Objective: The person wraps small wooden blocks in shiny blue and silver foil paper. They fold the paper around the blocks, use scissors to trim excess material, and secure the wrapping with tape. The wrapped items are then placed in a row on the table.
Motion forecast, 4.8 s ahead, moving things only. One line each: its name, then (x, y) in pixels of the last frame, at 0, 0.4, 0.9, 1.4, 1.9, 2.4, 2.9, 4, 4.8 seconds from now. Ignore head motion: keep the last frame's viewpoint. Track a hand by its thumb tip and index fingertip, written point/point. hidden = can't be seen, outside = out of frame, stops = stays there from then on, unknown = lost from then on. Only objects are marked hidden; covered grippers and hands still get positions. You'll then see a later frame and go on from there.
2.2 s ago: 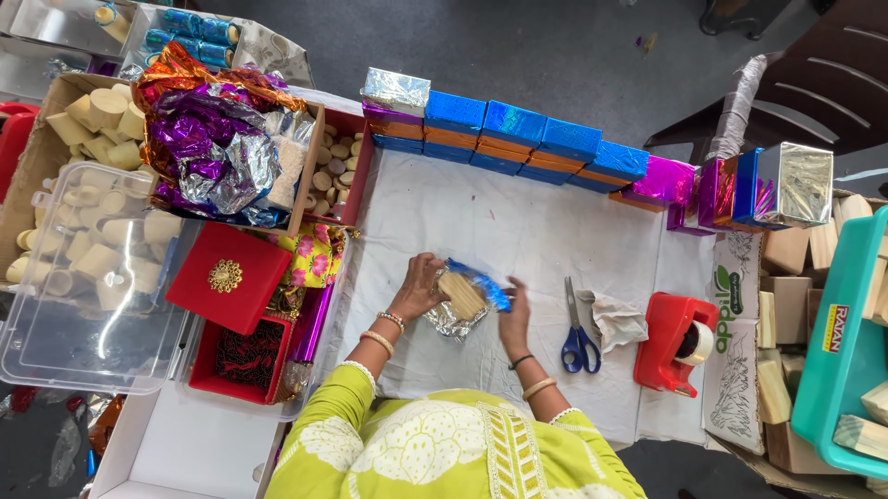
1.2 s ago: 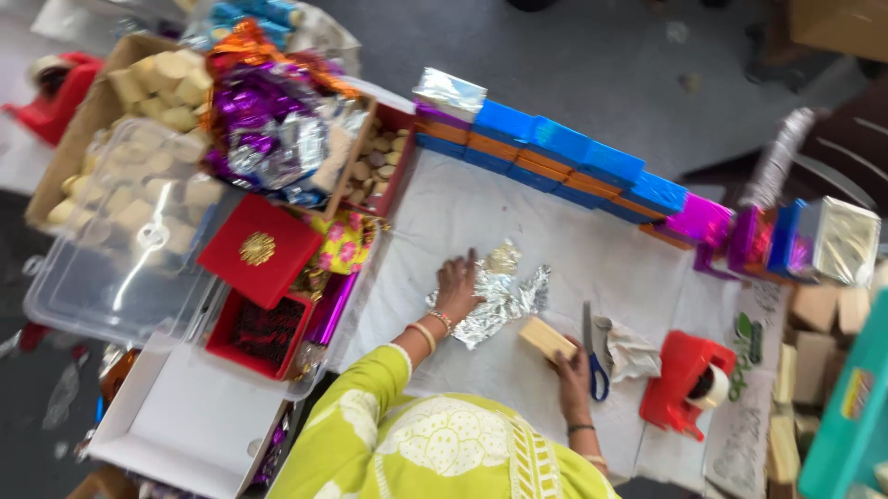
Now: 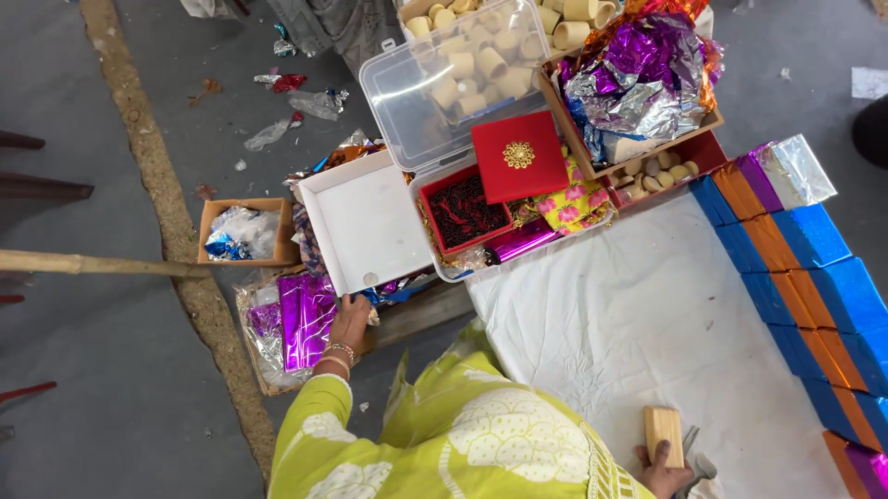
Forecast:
wooden block: (663, 437) (661, 433) (666, 441) (676, 426) (668, 419) (667, 417) (663, 415) hidden hidden
blue and silver foil sheet: hidden hidden hidden hidden hidden hidden hidden (622, 145) (632, 174)
left hand: (363, 332)/(369, 310) (386, 303)/(369, 291) (383, 316)/(367, 308) (393, 295)/(371, 284) (400, 320)/(392, 318) (575, 203)/(565, 203) (575, 197)/(576, 172) (606, 190)/(603, 189) (624, 110)/(624, 107)
right hand: (665, 438)/(683, 454) (665, 437)/(681, 449) (670, 444)/(680, 457) (676, 429)/(690, 444) (665, 427)/(686, 440) (662, 426)/(681, 437) (659, 425)/(677, 431) (650, 212)/(640, 199) (644, 216)/(644, 203)

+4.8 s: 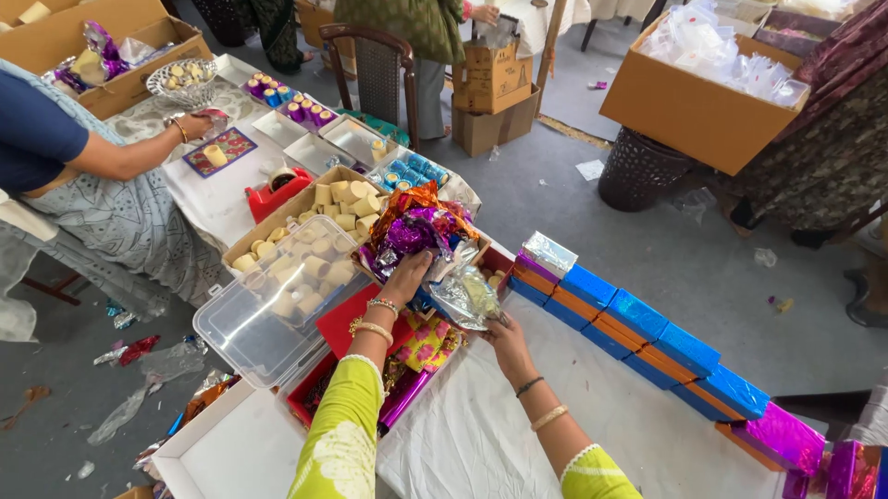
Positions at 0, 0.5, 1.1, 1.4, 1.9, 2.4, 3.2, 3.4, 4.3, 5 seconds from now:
blue and silver foil sheet: (462, 294) (456, 320) (453, 347) (497, 399) (561, 442) (564, 436) (560, 450) (558, 449) (547, 468) (555, 443)
left hand: (428, 255)/(432, 250) (411, 247)/(429, 249) (415, 251)/(428, 251) (435, 282)/(435, 272) (549, 408)/(548, 404) (544, 398)/(540, 398) (514, 418)/(511, 404) (523, 448)/(518, 423) (509, 466)/(521, 462) (523, 434)/(513, 439)
right hand: (487, 320)/(481, 310) (489, 349)/(490, 338) (497, 390)/(500, 370) (555, 421)/(555, 411) (596, 448)/(600, 436) (585, 453)/(604, 446) (578, 489)/(588, 481) (580, 486)/(585, 479) outside/(564, 495) (587, 436)/(597, 445)

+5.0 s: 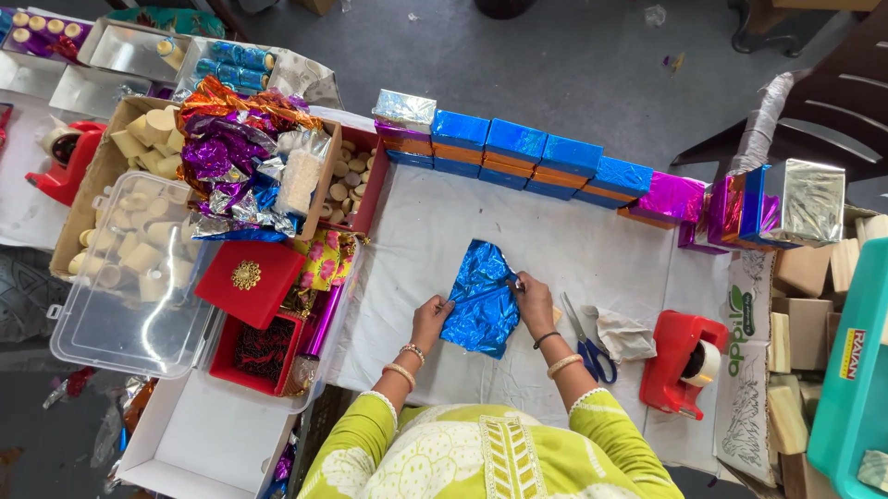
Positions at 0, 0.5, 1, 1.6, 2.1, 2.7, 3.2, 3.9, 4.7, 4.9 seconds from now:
wooden block: (552, 315) (534, 309) (544, 290) (490, 291) (487, 294) (496, 297) (505, 294) (505, 294) hidden hidden
blue and silver foil sheet: (483, 298) (491, 291) (490, 289) (492, 292) (494, 290) (500, 281) stops
left hand: (454, 302)/(448, 309) (475, 334)/(480, 305) (475, 333)/(488, 309) (463, 350)/(471, 322) (454, 334)/(475, 324) (477, 314)/(475, 305) (486, 295)/(480, 290) stops
right hand: (507, 280)/(518, 284) (523, 298)/(535, 278) (535, 308)/(554, 283) (492, 306)/(493, 276) (489, 310)/(489, 281) (497, 341)/(507, 310) (524, 312)/(525, 303) (541, 308)/(543, 302) (543, 308)/(547, 303) (514, 314)/(511, 303)

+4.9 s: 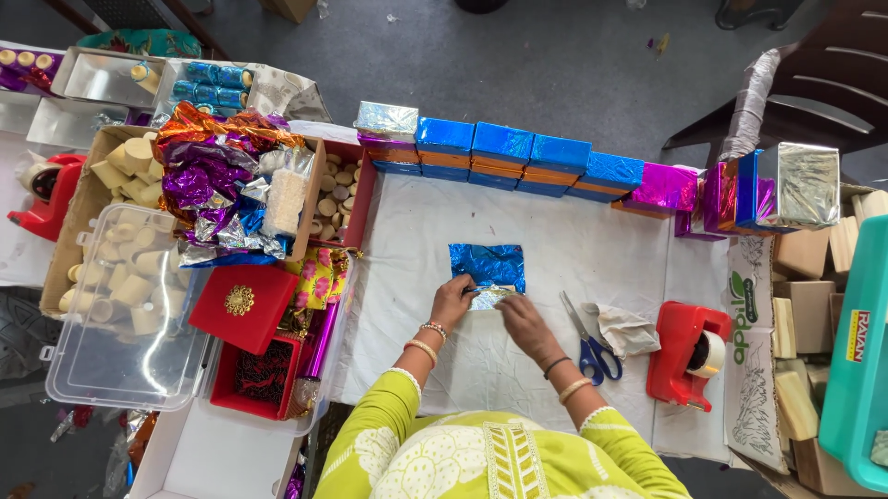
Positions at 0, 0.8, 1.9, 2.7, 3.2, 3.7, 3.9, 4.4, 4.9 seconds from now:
blue and silver foil sheet: (488, 276) (485, 275) (484, 270) (487, 280) (483, 289) (494, 292) stops
left hand: (477, 292)/(472, 287) (456, 301)/(455, 296) (479, 305)/(488, 290) (481, 308)/(487, 284) (482, 306)/(486, 293) (484, 309)/(482, 284) (461, 291)/(465, 265) (453, 305)/(457, 302) (480, 310)/(483, 286)
right hand: (507, 312)/(502, 301) (490, 313)/(483, 282) (492, 308)/(485, 281) (494, 268)/(492, 261) (496, 295)/(495, 293) (503, 310)/(491, 301) (504, 310)/(490, 299) (503, 312)/(491, 303) (504, 316)/(495, 310)

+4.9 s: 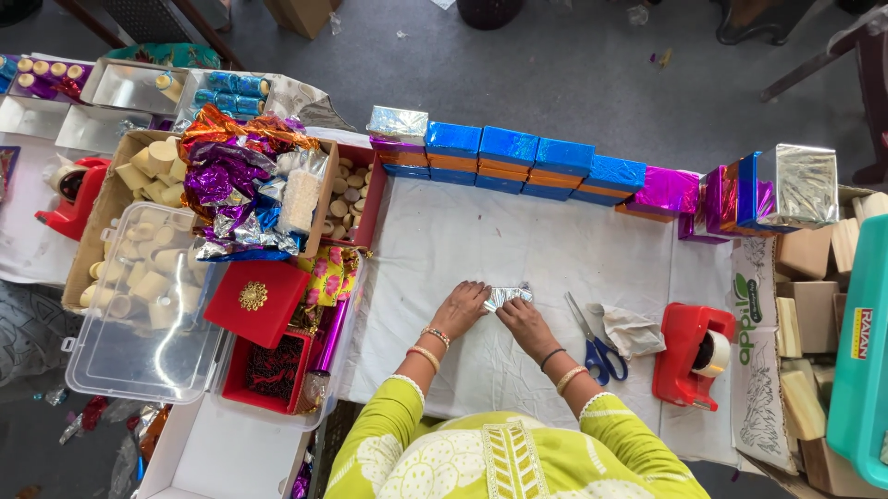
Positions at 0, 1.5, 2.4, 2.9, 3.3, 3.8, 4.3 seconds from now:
left hand: (486, 312)/(489, 288) (470, 307)/(472, 303) (474, 306)/(477, 293) (466, 311)/(473, 306) (464, 314)/(473, 306) (483, 316)/(495, 301) (479, 317)/(492, 299)
right hand: (510, 318)/(502, 312) (508, 314)/(505, 297) (503, 304)/(507, 296) (515, 305)/(511, 299) (519, 313)/(512, 302) (521, 313)/(512, 304) (528, 283)/(533, 283)

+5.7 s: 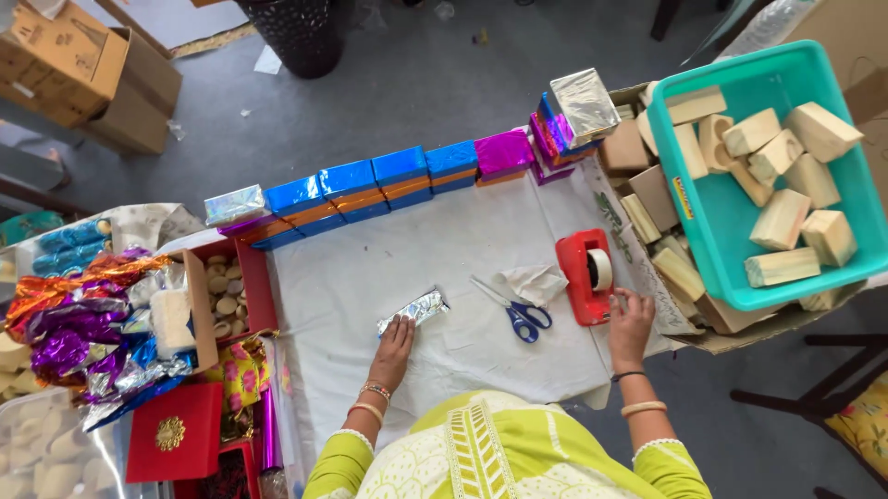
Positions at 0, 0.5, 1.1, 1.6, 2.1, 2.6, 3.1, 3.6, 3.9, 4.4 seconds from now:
piece of clear tape: hidden (611, 302) (617, 311) (614, 318) (615, 321) (610, 324) (546, 352) (430, 319) stops
right hand: (612, 297)/(618, 290) (614, 303)/(614, 303) (618, 314)/(631, 302) (620, 317)/(632, 316) (622, 322)/(635, 317) (614, 324)/(618, 323) (545, 352)/(548, 349) (428, 324)/(431, 321) (424, 322)/(427, 323) (437, 323)/(440, 317)

